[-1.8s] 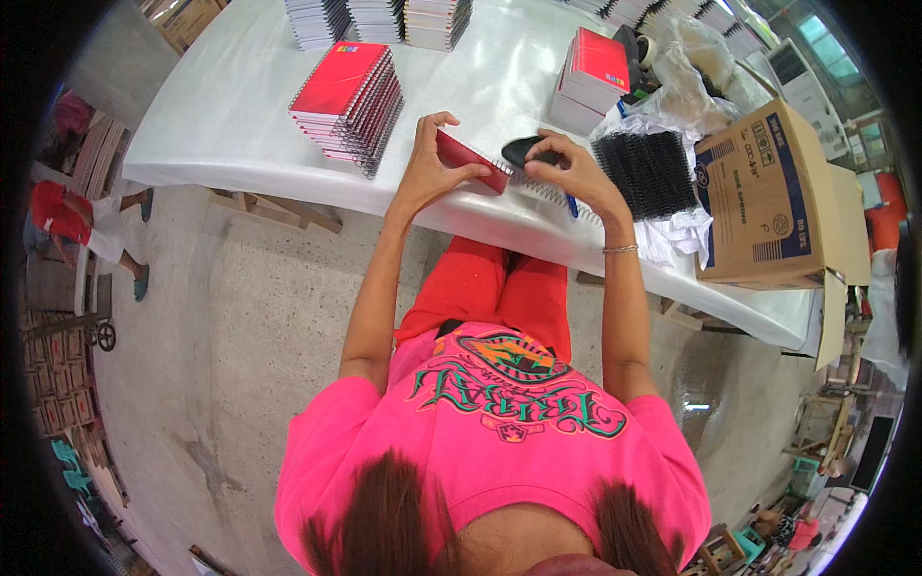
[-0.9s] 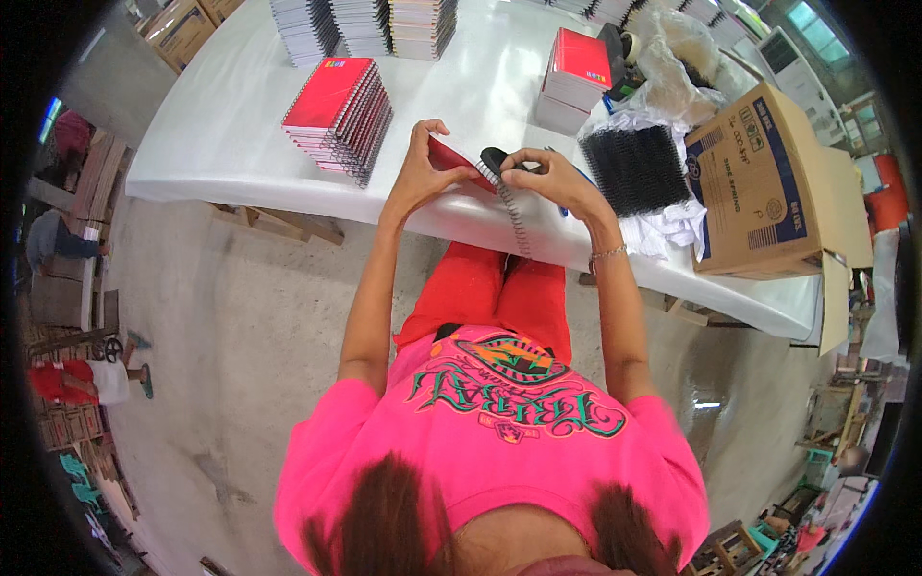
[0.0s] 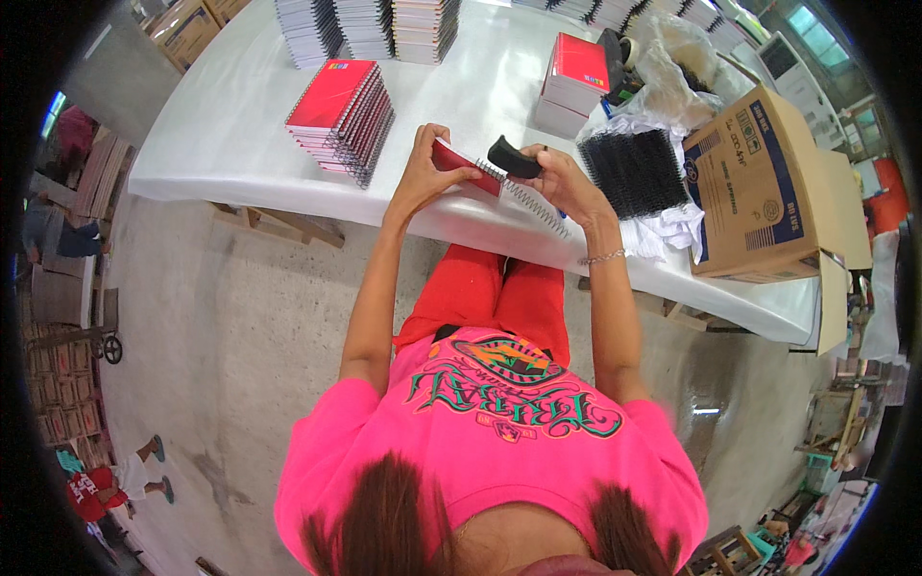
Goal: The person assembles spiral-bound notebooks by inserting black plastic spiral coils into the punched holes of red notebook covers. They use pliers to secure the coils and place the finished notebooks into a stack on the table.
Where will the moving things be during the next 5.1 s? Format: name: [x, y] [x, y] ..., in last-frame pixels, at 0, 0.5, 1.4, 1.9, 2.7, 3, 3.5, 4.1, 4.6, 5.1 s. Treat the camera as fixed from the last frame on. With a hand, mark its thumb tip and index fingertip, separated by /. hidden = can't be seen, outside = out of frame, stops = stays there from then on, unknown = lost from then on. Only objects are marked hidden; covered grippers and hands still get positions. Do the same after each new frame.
black spiral coil: [527, 197] [506, 192] [524, 199] [515, 156] [534, 154] stops
black curved rubber pad: [513, 158] [505, 162] [495, 162] [516, 137] stops
blue-handled pliers: [563, 199] [563, 199] [563, 199] [560, 177] [520, 205] [494, 203] stops
left hand: [479, 176]/[447, 143] [477, 180]/[449, 141] [477, 179]/[453, 142] [468, 162]/[448, 142] [481, 157]/[481, 143] [482, 160]/[481, 145] [481, 158]/[480, 145] [478, 159]/[481, 144] stops
right hand: [514, 168]/[505, 169] [501, 173]/[504, 172] [500, 160]/[501, 161] [543, 196]/[571, 166] [528, 189]/[491, 192] [497, 183]/[466, 194] [493, 180]/[463, 192] stops

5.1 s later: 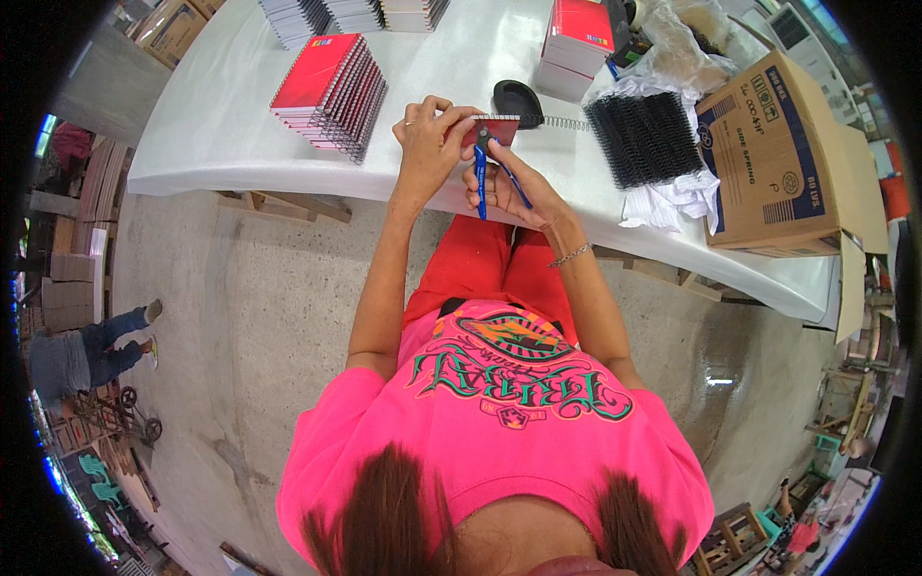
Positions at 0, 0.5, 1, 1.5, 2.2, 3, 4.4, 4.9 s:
red notebook: [483, 131] [484, 133] [480, 132] [475, 136] [462, 148] [461, 142] [468, 145] [471, 145]
black spiral coil: [534, 120] [536, 123] [534, 120] [529, 127] [516, 158] [505, 155] [489, 141] [484, 139]
black curved rubber pad: [517, 102] [517, 102] [517, 102] [516, 103] [506, 114] [498, 129] [483, 99] [470, 109]
blue-handled pliers: [490, 167] [488, 169] [525, 169] [572, 166] stops
left hand: [470, 125]/[475, 115] [481, 130]/[478, 119] [476, 116]/[473, 109] [458, 138]/[454, 118] [451, 143]/[443, 118] [467, 150]/[427, 99] [457, 136]/[449, 99] [458, 135]/[450, 96]
right hand: [496, 141]/[467, 159] [493, 141]/[475, 169] [513, 167]/[519, 181] [531, 128]/[535, 96] [508, 147]/[513, 114] [509, 133]/[509, 131] [485, 108]/[489, 113] [474, 112]/[479, 116]

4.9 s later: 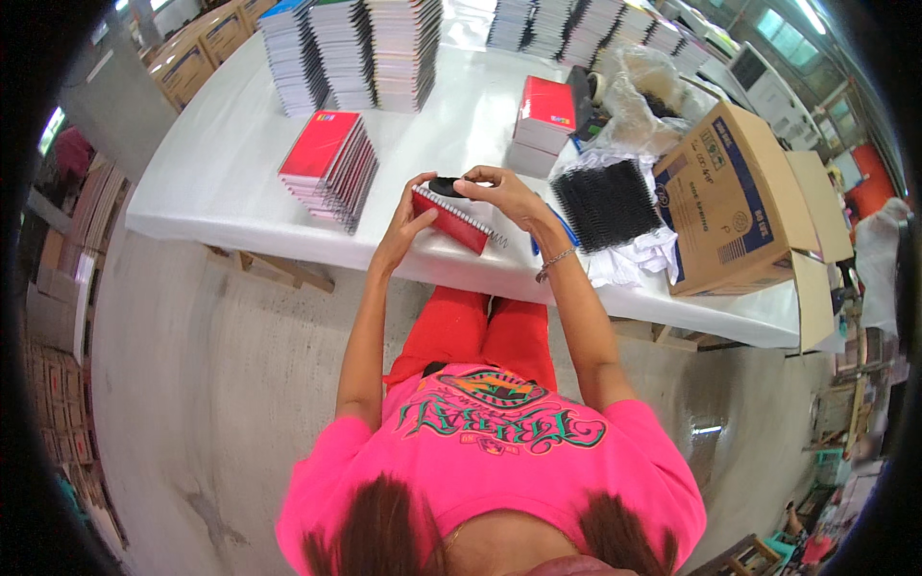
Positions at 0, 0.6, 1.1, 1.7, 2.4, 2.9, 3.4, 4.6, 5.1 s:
red notebook: [451, 220] [457, 213] [461, 214] [461, 212] [463, 213] [465, 211] [463, 209] [316, 143] [317, 145]
black spiral coil: [462, 215] [467, 199] [474, 202] [471, 197] [468, 198] [466, 196] [464, 193] [292, 137] [294, 137]
black curved rubber pad: [451, 187] [483, 184] stops
blue-handled pliers: [550, 230] [539, 218] [546, 210] [525, 230] [436, 241] [436, 241] [451, 255] [531, 216] [530, 215]
left hand: [440, 211]/[433, 175] [427, 210]/[421, 197] [425, 213]/[421, 208] [425, 212]/[422, 202] [432, 213]/[433, 202] [427, 215]/[431, 205] [432, 219]/[432, 207] [283, 153]/[280, 160] [267, 148]/[286, 144]
right hand: [455, 190]/[458, 194] [516, 208]/[536, 193] [529, 227]/[551, 202] [538, 227]/[509, 219] [437, 269]/[452, 222] [437, 269]/[450, 224] [465, 238]/[442, 248] [521, 223]/[533, 202] [522, 223]/[533, 202]

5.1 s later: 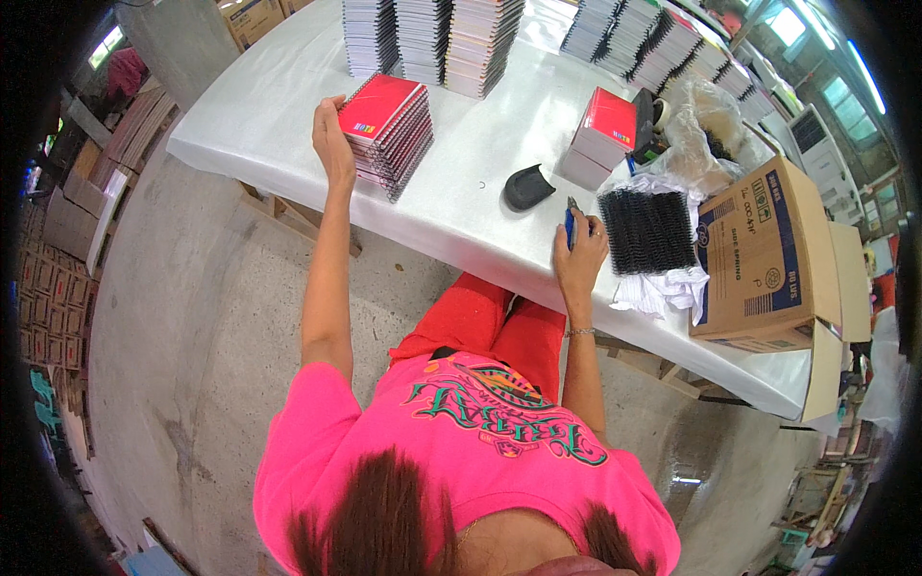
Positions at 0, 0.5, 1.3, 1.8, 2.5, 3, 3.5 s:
red notebook: [612, 117] [612, 117] [612, 117] [612, 117] [642, 121] [541, 182] [494, 206]
left hand: [325, 101]/[344, 101] [324, 104]/[347, 101] [423, 120]/[400, 62] [452, 111]/[428, 50] [556, 175]/[551, 146] [516, 172]/[526, 161] [526, 224]/[507, 195]

